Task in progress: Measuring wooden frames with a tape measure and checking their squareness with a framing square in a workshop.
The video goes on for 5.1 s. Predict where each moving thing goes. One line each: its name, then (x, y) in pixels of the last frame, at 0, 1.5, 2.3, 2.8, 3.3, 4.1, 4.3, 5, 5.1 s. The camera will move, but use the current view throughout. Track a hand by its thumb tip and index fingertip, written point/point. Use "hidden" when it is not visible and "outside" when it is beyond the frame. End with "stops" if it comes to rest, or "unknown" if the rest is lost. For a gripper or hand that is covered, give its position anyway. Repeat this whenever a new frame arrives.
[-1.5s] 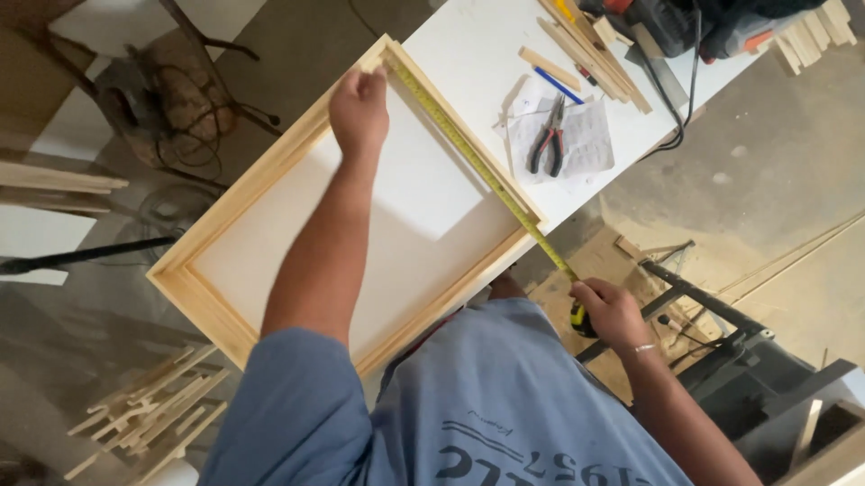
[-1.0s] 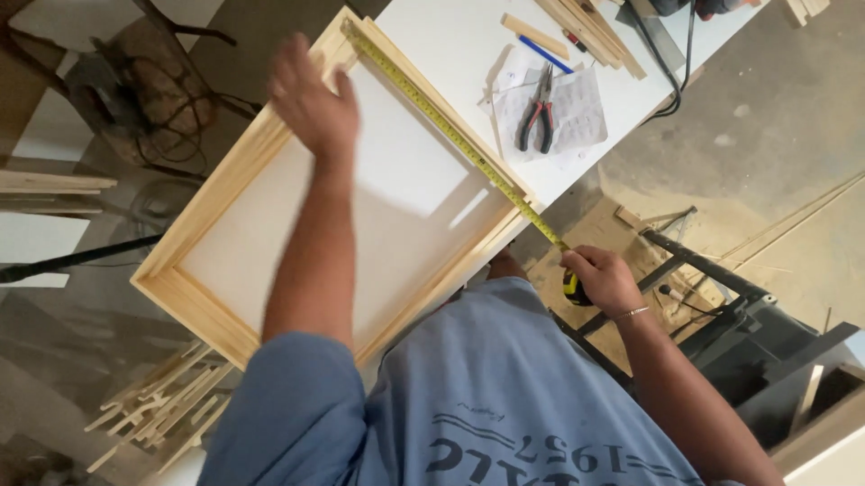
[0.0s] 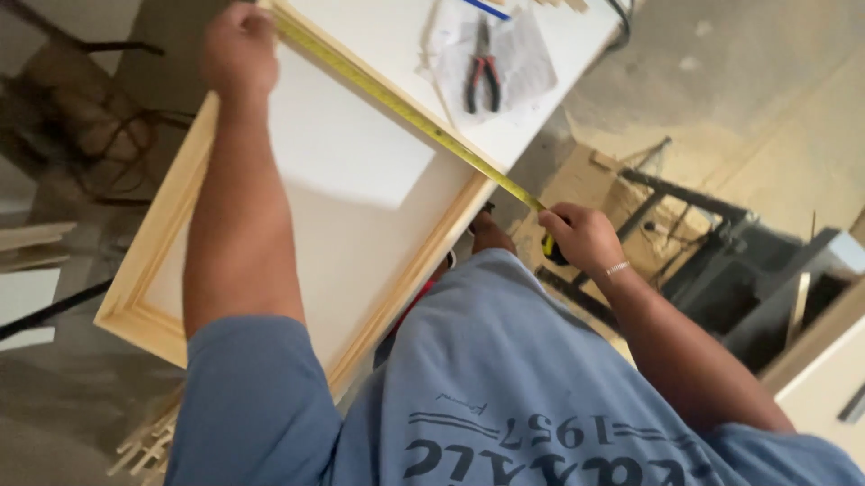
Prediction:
yellow and black tape measure: (554, 248) (547, 240) (510, 273) (506, 236) (567, 257) (527, 253) (529, 251) (523, 239) (522, 238)
rectangular pine frame: (300, 223) (300, 223) (290, 237) (289, 248) (294, 249) (267, 273) (270, 274) (272, 238) (274, 237)
left hand: (259, 17)/(264, 15) (305, 51)/(304, 62) (76, 346)/(77, 343) (249, 381)/(208, 392) (370, 356)/(360, 366) (353, 385)/(337, 381) (354, 359)/(343, 350) (430, 284)/(410, 250) (429, 284)/(412, 252)
right hand: (543, 215)/(545, 228) (543, 211)/(542, 204) (493, 242)/(499, 249) (487, 204)/(490, 202) (555, 226)/(551, 227) (504, 227)/(509, 227) (507, 220)/(514, 220) (512, 210)/(512, 214) (512, 210)/(511, 214)

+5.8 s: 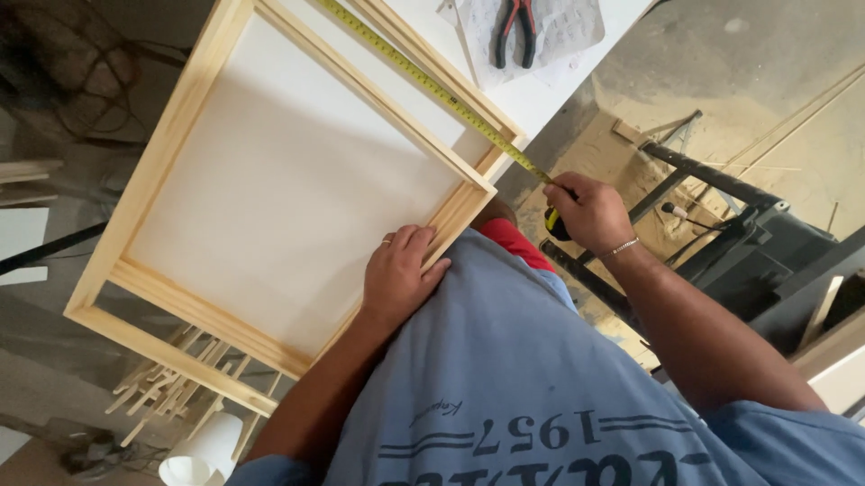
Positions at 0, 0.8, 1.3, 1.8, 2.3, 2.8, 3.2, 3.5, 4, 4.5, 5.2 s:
yellow and black tape measure: (557, 223) (555, 222) (556, 220) (557, 219) (558, 219) (542, 179) (521, 175) (518, 180) (517, 181) (518, 172) (524, 184)
rectangular pine frame: (281, 200) (278, 196) (279, 198) (282, 196) (281, 196) (280, 221) (276, 222) (274, 226) (285, 223) (285, 223) (285, 247)
rectangular pine frame: (316, 162) (316, 162) (316, 162) (316, 162) (316, 162) (316, 162) (316, 162) (316, 162) (334, 164) (329, 173) (325, 197)
left hand: (450, 261)/(432, 231) (446, 263)/(431, 231) (448, 262)/(432, 231) (448, 262)/(432, 231) (448, 261)/(432, 230) (441, 261)/(431, 235) (433, 269)/(419, 250) (436, 275)/(420, 246) (185, 284)/(149, 311) (194, 306)/(197, 312) (200, 324)/(208, 327)
right hand: (546, 189)/(547, 189) (546, 187)/(549, 185) (549, 185)/(550, 186) (548, 186)/(550, 185) (549, 186)/(550, 183) (541, 137)/(537, 140) (515, 133)/(512, 139) (507, 137)/(507, 142) (516, 143)/(506, 141) (512, 129)/(510, 127) (518, 146)/(515, 147)

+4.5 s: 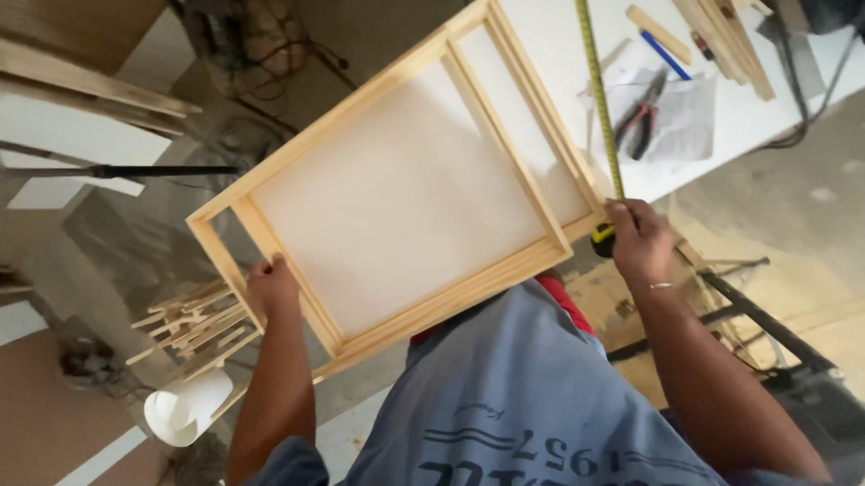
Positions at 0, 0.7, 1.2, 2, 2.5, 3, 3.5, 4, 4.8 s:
yellow and black tape measure: (604, 240) (606, 252) (642, 299) (637, 292) (635, 291) (634, 292) (632, 291) (628, 291) (637, 290)
rectangular pine frame: (383, 216) (376, 235) (366, 245) (368, 235) (380, 223) (383, 221) (386, 219) (377, 233) (393, 234)
rectangular pine frame: (419, 193) (415, 212) (410, 218) (411, 211) (422, 204) (426, 204) (427, 201) (422, 203) (435, 209)
left hand: (278, 256)/(276, 263) (279, 272)/(281, 277) (272, 281)/(275, 285) (276, 274)/(279, 280) (283, 275)/(282, 278) (285, 273)/(283, 276) (285, 269)/(277, 274) (280, 271)/(271, 274) (290, 268)/(287, 276)
right hand: (612, 204)/(610, 202) (612, 219)/(608, 220) (638, 265)/(638, 266) (636, 259)/(633, 262) (641, 260)/(634, 262) (640, 260)/(636, 260) (639, 262)/(634, 261) (633, 263)/(632, 260) (644, 262)/(641, 262)

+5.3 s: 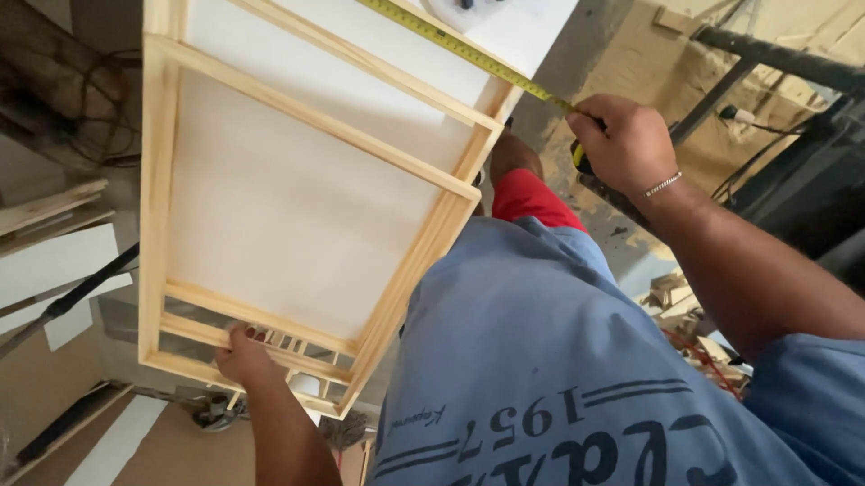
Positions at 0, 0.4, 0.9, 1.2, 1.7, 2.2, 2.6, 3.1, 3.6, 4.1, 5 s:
yellow and black tape measure: (582, 158) (580, 159) (579, 160) (579, 160) (564, 195) (565, 204) (565, 207) (562, 202) (563, 203) (573, 201) (481, 189)
rectangular pine frame: (291, 238) (289, 237) (292, 236) (294, 236) (302, 249) (293, 245) (292, 244) (282, 232) (282, 232) (291, 239) (281, 284)
rectangular pine frame: (315, 185) (315, 185) (316, 185) (316, 185) (301, 211) (281, 217) (283, 217) (288, 202) (292, 202) (286, 216) (277, 269)
left hand: (241, 325)/(234, 331) (237, 327)/(238, 331) (237, 326)/(236, 331) (235, 327)/(233, 332) (236, 323)/(232, 325) (231, 325)/(235, 334) (233, 327)/(235, 333) (233, 327)/(229, 332) (232, 327)/(224, 332) (235, 330)/(231, 329) (252, 416)/(255, 411)
right hand: (572, 120)/(573, 111) (576, 119)/(574, 121) (573, 122)/(573, 120) (570, 126)/(570, 119) (538, 166)/(542, 158) (537, 174)/(539, 174) (538, 174)/(538, 174) (546, 171)/(544, 172) (547, 168)/(545, 170) (556, 171)/(558, 184) (414, 201)/(430, 161)

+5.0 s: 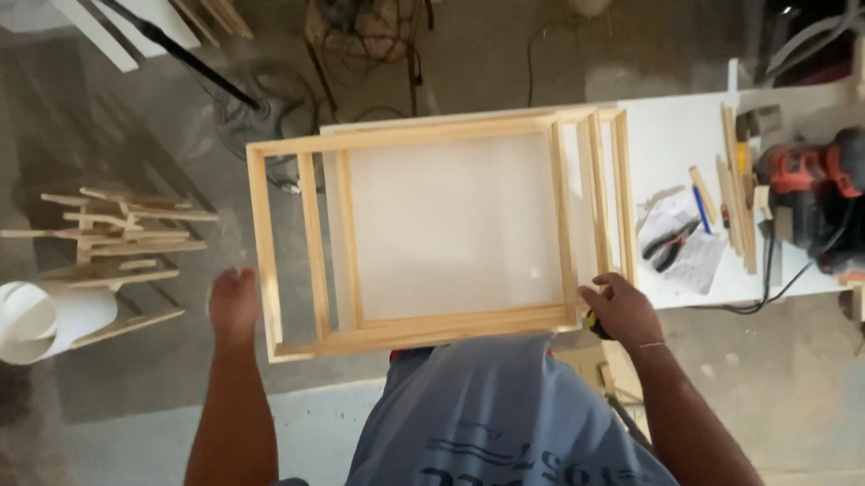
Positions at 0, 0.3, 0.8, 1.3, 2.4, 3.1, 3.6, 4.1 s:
yellow and black tape measure: (596, 323) (588, 317) (619, 302) (636, 301) (685, 257) (676, 238) stops
rectangular pine frame: (415, 235) (411, 237) (444, 225) (452, 223) (474, 209) (482, 213) (487, 178) (482, 176)
rectangular pine frame: (456, 227) (456, 227) (453, 225) (461, 224) (477, 213) (484, 216) (487, 167) (480, 157)
rectangular pine frame: (487, 223) (487, 223) (487, 223) (487, 223) (487, 223) (477, 221) (482, 155) (474, 133)
left hand: (250, 271)/(233, 271) (266, 270)/(277, 280) (309, 268)/(304, 268) (320, 264)/(322, 272) (360, 267)/(348, 281) (321, 225)/(321, 206) (275, 191)/(282, 191) (272, 207)/(265, 167)
right hand: (582, 290)/(593, 285) (572, 288)/(581, 286) (611, 277)/(616, 276) (617, 268)/(623, 260) (683, 232)/(674, 239) (622, 178)/(639, 181) (690, 136)/(686, 145) (722, 141)/(721, 122)

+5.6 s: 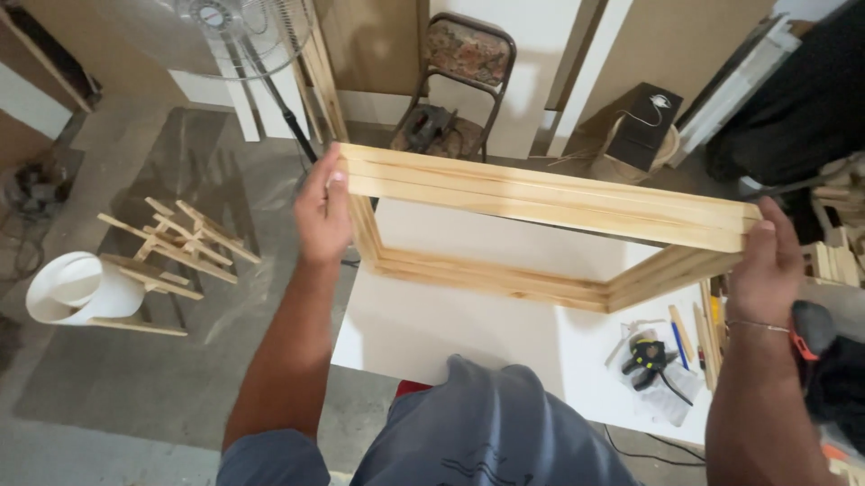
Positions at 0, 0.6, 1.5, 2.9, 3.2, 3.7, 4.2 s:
rectangular pine frame: (520, 251) (510, 252) (509, 273) (527, 283) (527, 281) (501, 269) (501, 269)
rectangular pine frame: (520, 238) (513, 239) (512, 259) (528, 269) (527, 267) (504, 257) (503, 256)
rectangular pine frame: (520, 224) (517, 226) (517, 246) (529, 255) (528, 253) (507, 243) (507, 244)
left hand: (335, 174)/(334, 150) (330, 177)/(332, 152) (331, 231)/(349, 201) (338, 236)/(339, 259) (334, 233)/(341, 258) (341, 242)/(339, 232) (329, 236)/(352, 219)
right hand: (766, 224)/(765, 205) (812, 237)/(752, 204) (810, 263)/(757, 230) (769, 303)/(751, 265) (768, 307)/(751, 268) (770, 290)/(738, 272) (754, 307)/(737, 279)

